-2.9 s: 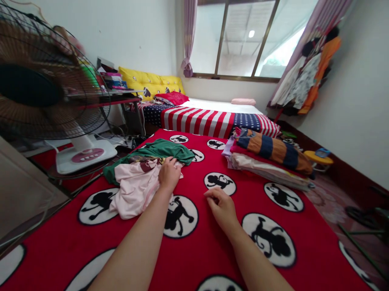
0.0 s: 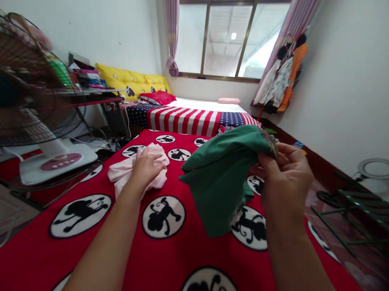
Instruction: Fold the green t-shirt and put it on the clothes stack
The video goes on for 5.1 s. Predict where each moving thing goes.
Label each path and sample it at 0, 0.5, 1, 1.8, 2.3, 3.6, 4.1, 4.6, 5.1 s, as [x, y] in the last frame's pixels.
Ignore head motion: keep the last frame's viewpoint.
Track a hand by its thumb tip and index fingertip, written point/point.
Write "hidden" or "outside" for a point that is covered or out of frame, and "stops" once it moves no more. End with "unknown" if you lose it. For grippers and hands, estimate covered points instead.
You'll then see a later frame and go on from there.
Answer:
green t-shirt: [220, 174] [213, 178] [188, 178] [218, 176] [200, 163] [200, 184] [251, 181] [257, 181] [244, 188]
left hand: [164, 162]/[163, 154] [191, 158]/[189, 161] [141, 143]/[139, 142] [191, 192]/[198, 160] unknown
right hand: [260, 149]/[271, 146] [253, 150]/[260, 151] [220, 197]/[218, 181] [244, 157]/[244, 159] [241, 155]/[247, 142] [224, 185]/[218, 183] [276, 153]/[272, 137] [275, 164]/[265, 144] [258, 170]/[248, 147]

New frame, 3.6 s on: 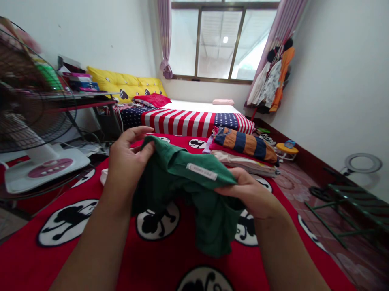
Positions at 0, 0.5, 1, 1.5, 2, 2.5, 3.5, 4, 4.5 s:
green t-shirt: [188, 182] [230, 175] [227, 171] [218, 179] [215, 182] [241, 205] [199, 204] [209, 223] [206, 233]
left hand: [158, 140]/[151, 130] [202, 181]/[205, 165] [210, 196]/[215, 189] [203, 170]/[205, 159] [202, 163]/[202, 156] [203, 204]/[208, 171] [176, 179]/[168, 166] [163, 191]/[167, 178] [158, 155]/[157, 143]
right hand: [214, 183]/[209, 181] [259, 150]/[256, 135] [256, 160]/[248, 142] [241, 166]/[232, 145] [235, 168]/[227, 145] [257, 178]/[229, 161] [215, 195]/[222, 177] [263, 220]/[247, 211] [281, 167]/[282, 152]

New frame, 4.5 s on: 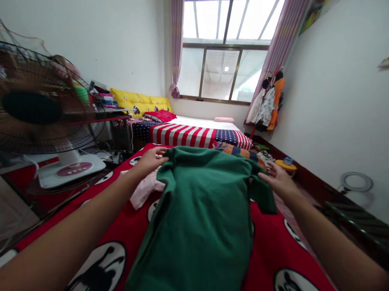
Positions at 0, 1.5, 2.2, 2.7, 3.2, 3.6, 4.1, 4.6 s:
green t-shirt: [204, 214] [213, 223] [211, 226] [215, 218] [206, 213] [197, 212] stops
pale pink garment: [145, 189] [145, 189] [145, 189] [145, 189] [145, 189] [145, 189] [146, 170] [131, 168]
left hand: [171, 159]/[170, 151] [167, 235]/[174, 232] [208, 202]/[209, 191] [209, 202]/[207, 185] [210, 202]/[205, 185] [203, 202]/[202, 189] [163, 179]/[154, 166] [132, 172]/[127, 164]
right hand: [262, 173]/[263, 162] [264, 262]/[255, 262] [257, 200]/[260, 193] [271, 197]/[274, 197] [231, 195]/[230, 188] [211, 196]/[211, 187] stops

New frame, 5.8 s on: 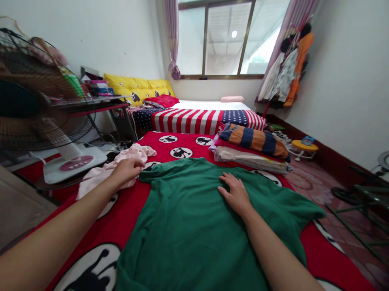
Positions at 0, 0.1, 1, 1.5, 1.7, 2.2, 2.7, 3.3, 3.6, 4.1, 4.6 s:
green t-shirt: [204, 222] [203, 223] [203, 220] [209, 223] [209, 223] [209, 223] [213, 224] [210, 228] [210, 228] [215, 227] [215, 227]
left hand: [142, 168]/[144, 167] [155, 163]/[154, 164] [180, 168]/[183, 162] [206, 172]/[203, 162] [206, 167]/[201, 159] [212, 184]/[209, 172] unknown
right hand: [219, 186]/[218, 178] [220, 187]/[218, 178] [219, 186]/[218, 178] [219, 187]/[218, 177] [220, 187]/[218, 177] [225, 184]/[223, 174] [280, 193]/[285, 194] [260, 202]/[255, 188] [249, 211]/[247, 199] [309, 188]/[314, 179] [252, 183]/[259, 175]

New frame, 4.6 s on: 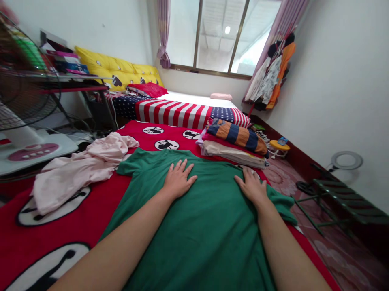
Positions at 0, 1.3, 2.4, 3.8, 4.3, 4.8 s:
green t-shirt: [198, 218] [197, 218] [199, 224] [182, 216] [183, 205] [199, 222]
left hand: [196, 176]/[193, 165] [168, 156]/[157, 148] [163, 180]/[163, 165] [66, 275]/[55, 280] outside/[63, 285] unknown
right hand: [235, 176]/[242, 169] [242, 179]/[252, 169] [230, 177]/[237, 169] [192, 168]/[193, 166] [128, 163]/[134, 158] [175, 142]/[174, 139]

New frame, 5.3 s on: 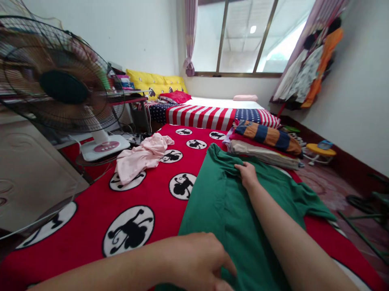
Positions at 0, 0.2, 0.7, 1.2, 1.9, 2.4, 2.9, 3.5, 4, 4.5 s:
green t-shirt: [237, 210] [237, 215] [240, 204] [240, 204] [234, 188] [233, 190] [240, 202] [240, 202] [234, 233] [235, 225]
left hand: outside/[238, 282] [233, 191]/[235, 189] [224, 174]/[222, 160] [226, 174]/[223, 163] [225, 173]/[222, 162] [226, 173]/[220, 160] [228, 177]/[217, 160] [229, 178]/[227, 165] [228, 180]/[228, 170] [231, 176]/[233, 169]
right hand: [234, 165]/[237, 161] [235, 166]/[240, 155] [242, 166]/[244, 157] [242, 170]/[244, 164] [211, 145]/[212, 146] [210, 143]/[211, 139] [227, 167]/[230, 158] [254, 191]/[251, 182] [314, 200]/[327, 203] [293, 180]/[293, 181]

